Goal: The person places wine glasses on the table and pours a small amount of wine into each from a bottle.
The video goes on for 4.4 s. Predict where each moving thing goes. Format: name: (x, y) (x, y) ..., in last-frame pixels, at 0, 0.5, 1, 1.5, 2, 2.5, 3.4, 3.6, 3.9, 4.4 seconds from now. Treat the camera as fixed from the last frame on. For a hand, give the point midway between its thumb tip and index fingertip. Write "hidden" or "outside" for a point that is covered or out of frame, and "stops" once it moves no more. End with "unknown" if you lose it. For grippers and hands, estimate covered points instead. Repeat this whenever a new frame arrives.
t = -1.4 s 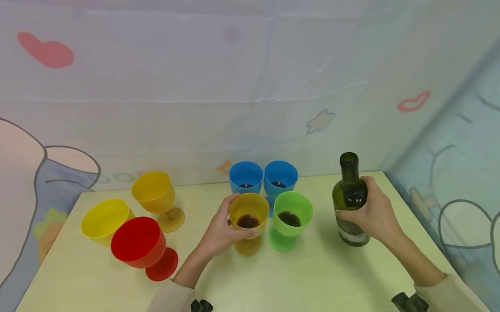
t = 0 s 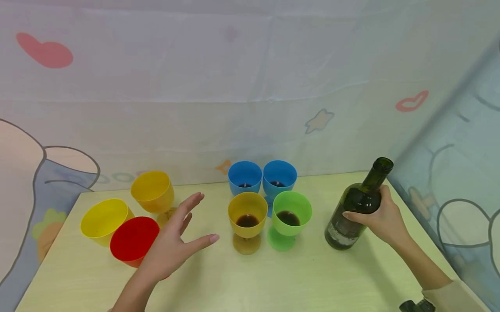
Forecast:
red plastic goblet: (137, 244) (137, 244) (137, 244) (143, 247) (149, 247) (152, 245) (155, 245) (162, 239) (182, 227) (199, 220)
left hand: (210, 209) (162, 212) (133, 235) (135, 238) (141, 234) (145, 228) (154, 228) (162, 222) (182, 211) (201, 206)

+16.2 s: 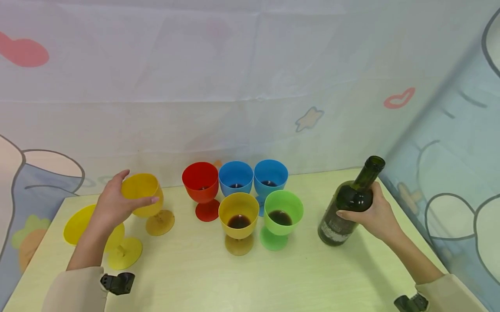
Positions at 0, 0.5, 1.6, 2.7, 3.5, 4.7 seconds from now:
amber yellow plastic goblet: (146, 202) (148, 201) (154, 200) (172, 219) (182, 231) hidden
left hand: (148, 181) (149, 183) (151, 182) (175, 202) (186, 213) unknown

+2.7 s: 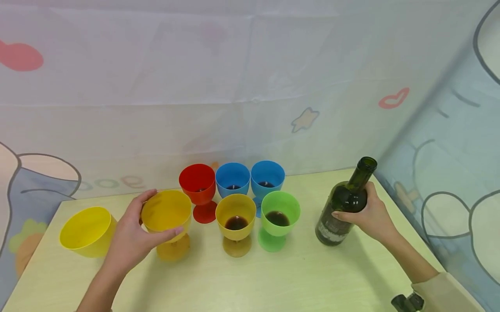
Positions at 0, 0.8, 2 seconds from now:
amber yellow plastic goblet: (168, 221) (178, 233) hidden
left hand: (172, 204) (183, 215) unknown

